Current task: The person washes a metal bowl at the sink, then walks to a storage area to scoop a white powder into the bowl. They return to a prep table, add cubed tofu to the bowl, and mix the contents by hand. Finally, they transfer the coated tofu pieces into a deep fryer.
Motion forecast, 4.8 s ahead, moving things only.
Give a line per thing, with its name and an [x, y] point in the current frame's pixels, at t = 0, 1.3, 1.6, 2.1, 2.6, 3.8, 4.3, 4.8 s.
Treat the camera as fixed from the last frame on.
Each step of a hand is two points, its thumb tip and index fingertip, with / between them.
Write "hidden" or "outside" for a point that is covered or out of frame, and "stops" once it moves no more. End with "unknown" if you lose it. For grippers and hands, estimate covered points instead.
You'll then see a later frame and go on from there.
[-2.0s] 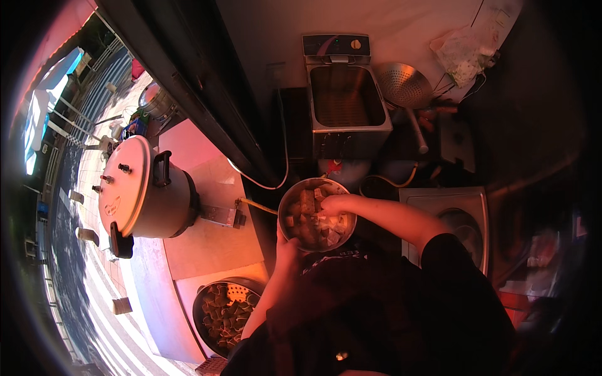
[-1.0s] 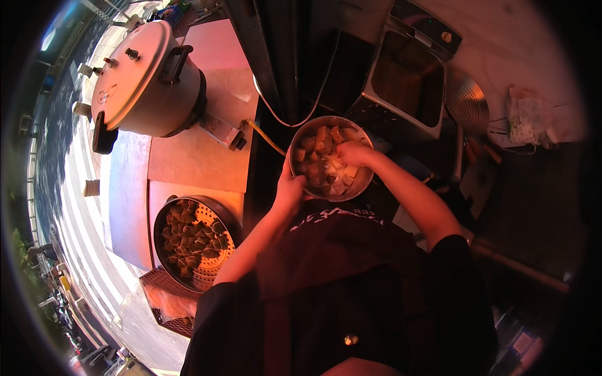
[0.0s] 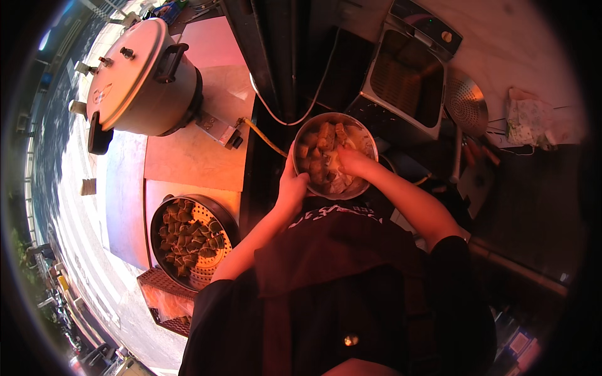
left hand: [308, 180]/[298, 141] [308, 184]/[298, 146] [308, 186]/[298, 148] [308, 188]/[296, 150] [310, 188]/[301, 150] [313, 192]/[304, 159] [311, 188]/[301, 153] [307, 181]/[296, 145]
right hand: [341, 164]/[340, 153] [331, 173]/[335, 162] [349, 162]/[347, 157] [344, 164]/[340, 159] [345, 185]/[334, 167] [349, 161]/[350, 159] [342, 179]/[341, 165] [342, 169]/[333, 153]

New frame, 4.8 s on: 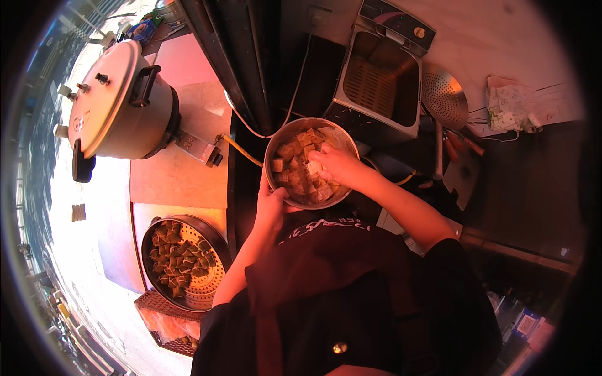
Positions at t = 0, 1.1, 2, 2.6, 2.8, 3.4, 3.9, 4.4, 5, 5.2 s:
round metal bowl: [311, 164] [322, 140] [317, 155] [315, 155] [319, 158] [319, 161] [318, 161] [314, 153] [316, 145] [317, 146]
handful of coated tofu cubes: [315, 169] [364, 89] hidden hidden hidden hidden hidden hidden hidden hidden
handful of coated tofu cubes: hidden hidden hidden hidden hidden hidden [322, 174] [327, 162] [385, 110] hidden
left hand: [287, 194]/[274, 158] [294, 175]/[279, 140] [293, 184]/[277, 146] [292, 185]/[277, 147] [292, 186]/[279, 148] [295, 189]/[280, 151] [293, 188]/[279, 152] [290, 182]/[276, 147] [290, 176]/[275, 141] [292, 178]/[276, 140]
right hand: [323, 177]/[312, 163] [381, 86]/[376, 80] [321, 162]/[317, 141] [328, 149]/[322, 133] [326, 154]/[323, 139] [323, 172]/[322, 148] [331, 178]/[323, 169] [334, 174]/[325, 157] [386, 112]/[384, 102] [385, 105]/[385, 97]

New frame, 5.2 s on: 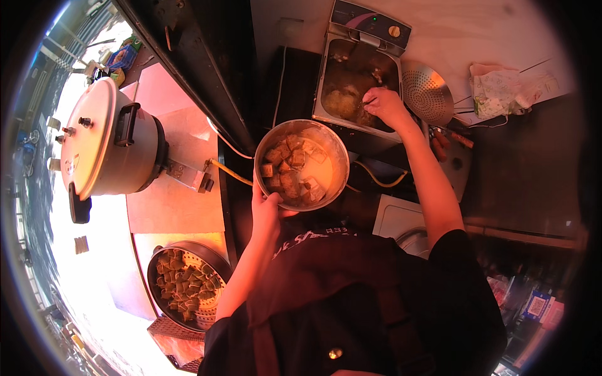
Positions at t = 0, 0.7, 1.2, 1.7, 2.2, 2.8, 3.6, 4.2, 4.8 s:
round metal bowl: [302, 165] [309, 178] [306, 178] [304, 178] [308, 182] [309, 177] [309, 160] [313, 160] [316, 175]
handful of coated tofu cubes: hidden hidden hidden hidden hidden [320, 167] [336, 137] hidden hidden
left hand: [281, 200]/[261, 164] [287, 208]/[271, 173] [283, 207]/[266, 173] [283, 209]/[264, 174] [286, 210]/[269, 175] [286, 206]/[270, 172] [285, 193]/[268, 157] [290, 195]/[274, 161] [291, 205]/[276, 168]
right hand: [366, 112]/[366, 104] [325, 180]/[320, 164] [324, 193]/[320, 175] [316, 186]/[311, 171] [331, 186]/[313, 164] [325, 172]/[313, 164] [340, 135]/[335, 122] [374, 81]/[367, 75] [329, 178]/[322, 159]

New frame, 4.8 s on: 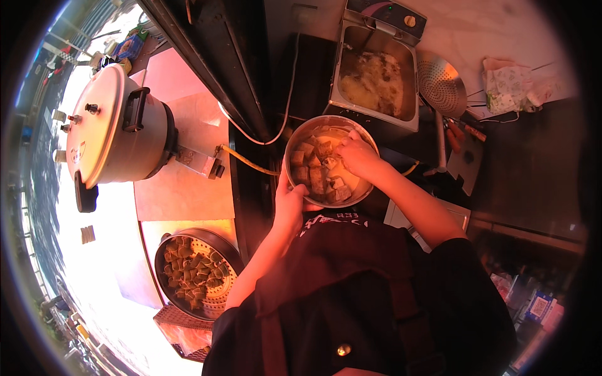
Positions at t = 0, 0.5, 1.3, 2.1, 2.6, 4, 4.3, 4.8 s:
right hand: [344, 165]/[336, 146] [342, 174]/[326, 156] [346, 173]/[329, 156] [344, 159]/[327, 142] [340, 178]/[338, 166] [348, 170]/[340, 162] [332, 166]/[325, 145] [335, 158]/[321, 144]

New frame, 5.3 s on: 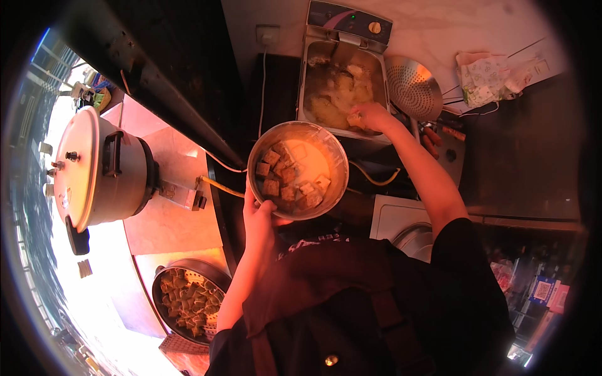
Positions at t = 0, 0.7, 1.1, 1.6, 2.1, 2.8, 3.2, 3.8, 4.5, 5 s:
round metal bowl: [298, 170] [304, 181] [296, 184] [298, 183] [290, 171] [295, 171] [309, 180] [306, 191] stops
left hand: [273, 206]/[256, 172] [281, 215]/[263, 178] [277, 216]/[259, 181] [276, 215]/[258, 181] [270, 207]/[250, 171] [273, 209]/[255, 172] [283, 212]/[267, 175] [281, 220]/[264, 183] stops
right hand: [364, 122]/[354, 112] [319, 187]/[306, 164] [321, 196]/[306, 174] [317, 184]/[301, 166] [310, 186]/[296, 171] [325, 84]/[325, 74] [304, 187]/[288, 160] [308, 188]/[300, 167] [308, 180]/[290, 164] [304, 172]/[293, 158]

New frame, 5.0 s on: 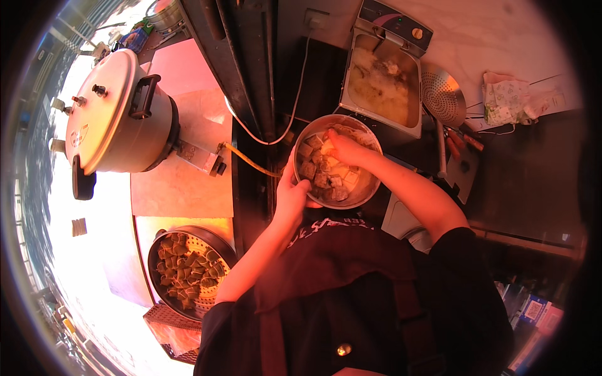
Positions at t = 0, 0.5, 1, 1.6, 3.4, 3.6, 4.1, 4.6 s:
round metal bowl: [338, 162] [336, 162] [334, 162] [336, 162] [354, 160] [355, 164] [349, 165] [349, 162]
left hand: [310, 187]/[298, 148] [308, 188]/[296, 150] [309, 187]/[294, 150] [311, 183]/[295, 147] [324, 182]/[313, 144] [326, 187]/[316, 149] [324, 185]/[311, 148] [323, 182]/[311, 145]
right hand: [334, 152]/[325, 136] [337, 157]/[329, 139] [333, 156]/[321, 146] [335, 157]/[325, 139] [362, 178]/[348, 168] [356, 164]/[348, 153] [356, 166]/[346, 149] [341, 155]/[339, 138]

